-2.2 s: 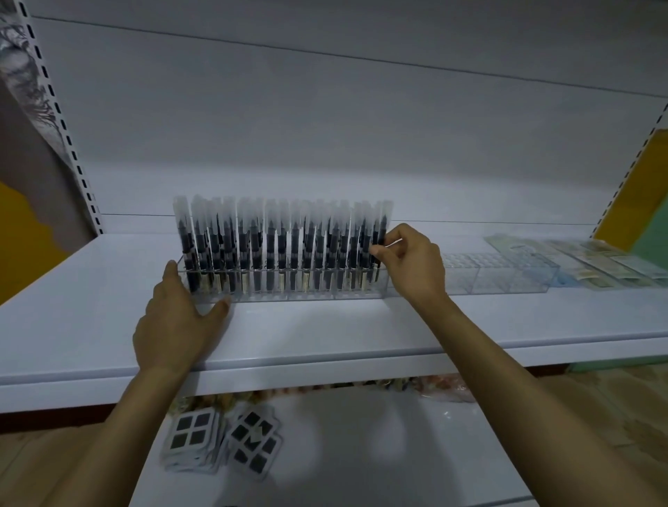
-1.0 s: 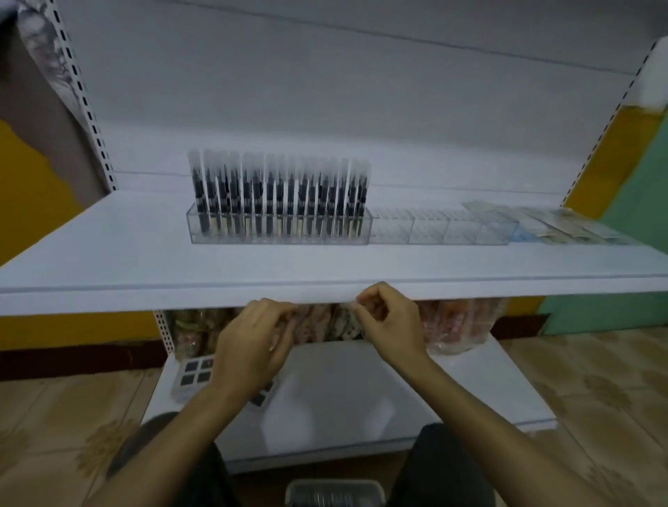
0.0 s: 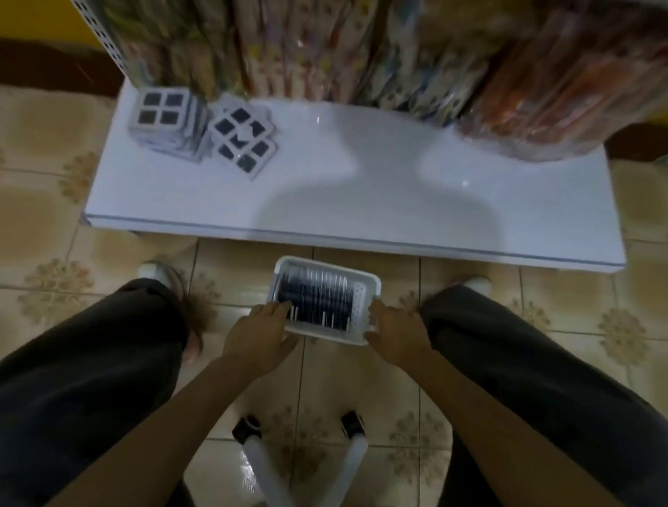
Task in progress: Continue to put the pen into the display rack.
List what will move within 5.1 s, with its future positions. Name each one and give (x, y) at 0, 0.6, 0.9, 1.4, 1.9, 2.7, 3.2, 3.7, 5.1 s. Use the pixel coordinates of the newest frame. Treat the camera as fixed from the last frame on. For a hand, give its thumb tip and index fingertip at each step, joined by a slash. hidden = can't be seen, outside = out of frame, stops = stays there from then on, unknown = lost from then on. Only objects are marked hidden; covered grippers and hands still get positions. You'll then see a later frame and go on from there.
left hand: (299, 330)/(291, 295) (334, 322)/(330, 318) (336, 317)/(322, 311) (340, 309)/(329, 314) (347, 282)/(353, 301) outside/(645, 193) unknown
right hand: (362, 327)/(369, 305) (355, 332)/(349, 319) (346, 319)/(345, 318) (343, 322)/(334, 311) (347, 269)/(330, 289) unknown

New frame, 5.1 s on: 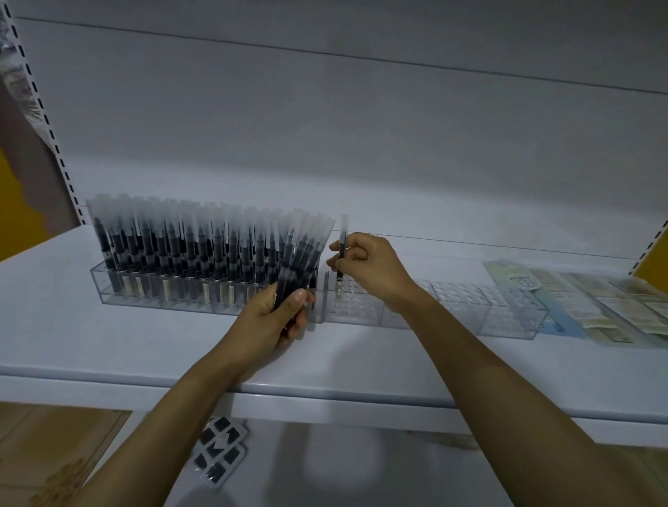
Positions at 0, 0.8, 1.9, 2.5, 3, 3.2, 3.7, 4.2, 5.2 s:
bunch of black pens with clear caps: (297, 266) (299, 268) (318, 280) (316, 277) (307, 270) stops
black pen with clear cap: hidden hidden (350, 287) (384, 273) (366, 247) (366, 249) (361, 249) (362, 248) (356, 260)
left hand: (303, 289)/(314, 303) (304, 291)/(314, 304) (320, 308)/(324, 327) (314, 301)/(327, 310) (309, 291)/(323, 298) stops
right hand: (336, 264)/(333, 251) (329, 262)/(328, 254) (339, 302)/(343, 306) (380, 268)/(372, 264) (367, 248)/(356, 240) (365, 251)/(355, 247) (359, 251)/(352, 252) (356, 254)/(352, 267) (350, 263)/(365, 274)

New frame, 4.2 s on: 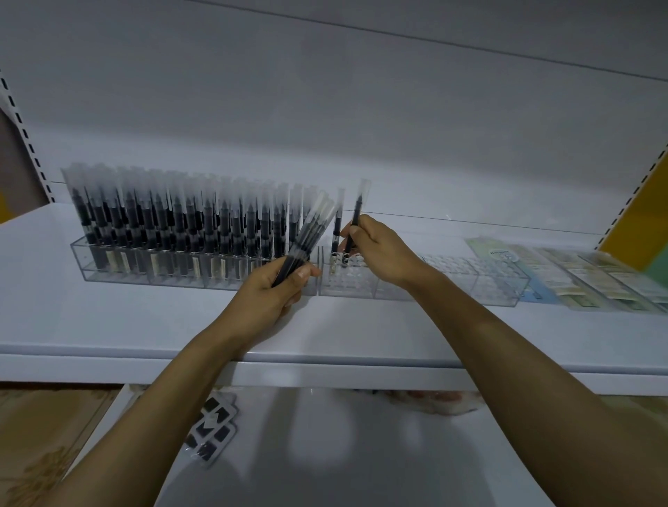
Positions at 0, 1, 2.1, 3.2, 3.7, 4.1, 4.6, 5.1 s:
black pen with clear cap: hidden hidden hidden (388, 216) (366, 226) (366, 226) (368, 224) (361, 235)
right hand: (349, 228)/(344, 241) (343, 237)/(358, 247) (356, 226)/(359, 232) (392, 208)/(382, 196) (368, 224)/(358, 226) (363, 222)/(357, 233) (366, 221)/(358, 235) (360, 232)/(368, 249)

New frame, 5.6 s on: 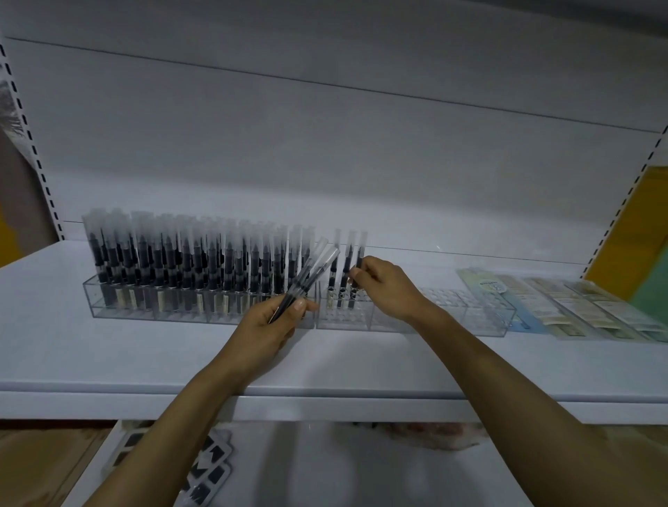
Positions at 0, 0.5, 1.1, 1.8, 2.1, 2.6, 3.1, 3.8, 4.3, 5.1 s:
black pen with clear cap: hidden (322, 280) (338, 284) (380, 246) (389, 250) (367, 268) (367, 269) (368, 269) hidden hidden
black pen with clear cap: hidden hidden (309, 289) (303, 286) (306, 281) (313, 278) (310, 279) (312, 278) (348, 272) (341, 272)
left hand: (301, 296)/(317, 304) (304, 299)/(320, 312) (303, 303)/(309, 319) (286, 301)/(305, 323) (298, 301)/(316, 306) (302, 308)/(316, 303) (299, 304)/(316, 301) (298, 300)/(320, 297) (312, 305)/(318, 320) (327, 338)/(329, 303)
right hand: (354, 269)/(361, 283) (312, 293)/(311, 294) (331, 286)/(323, 277) (388, 234)/(383, 222) (394, 240)/(389, 225) (360, 268)/(359, 260) (363, 267)/(365, 262) (368, 273)/(370, 268) (360, 260)/(354, 256) (341, 251)/(347, 245)

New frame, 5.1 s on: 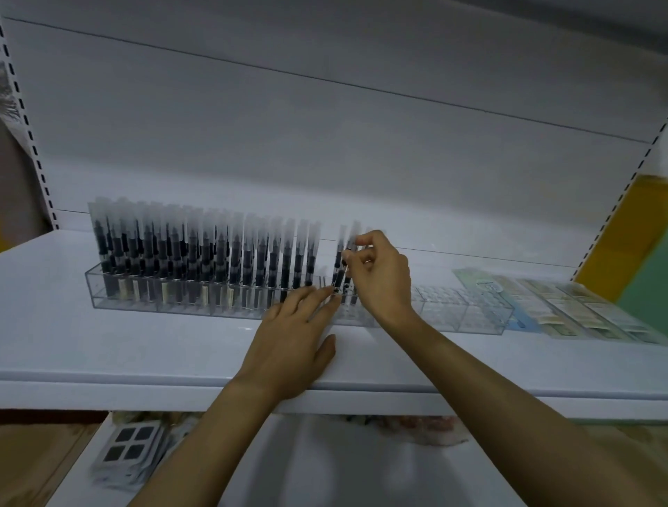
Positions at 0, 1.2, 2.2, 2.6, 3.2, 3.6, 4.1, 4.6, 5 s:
left hand: (332, 333)/(334, 298) (332, 329)/(327, 292) outside outside outside outside outside outside outside
right hand: (347, 248)/(353, 242) (341, 268)/(355, 254) outside outside outside outside outside outside outside

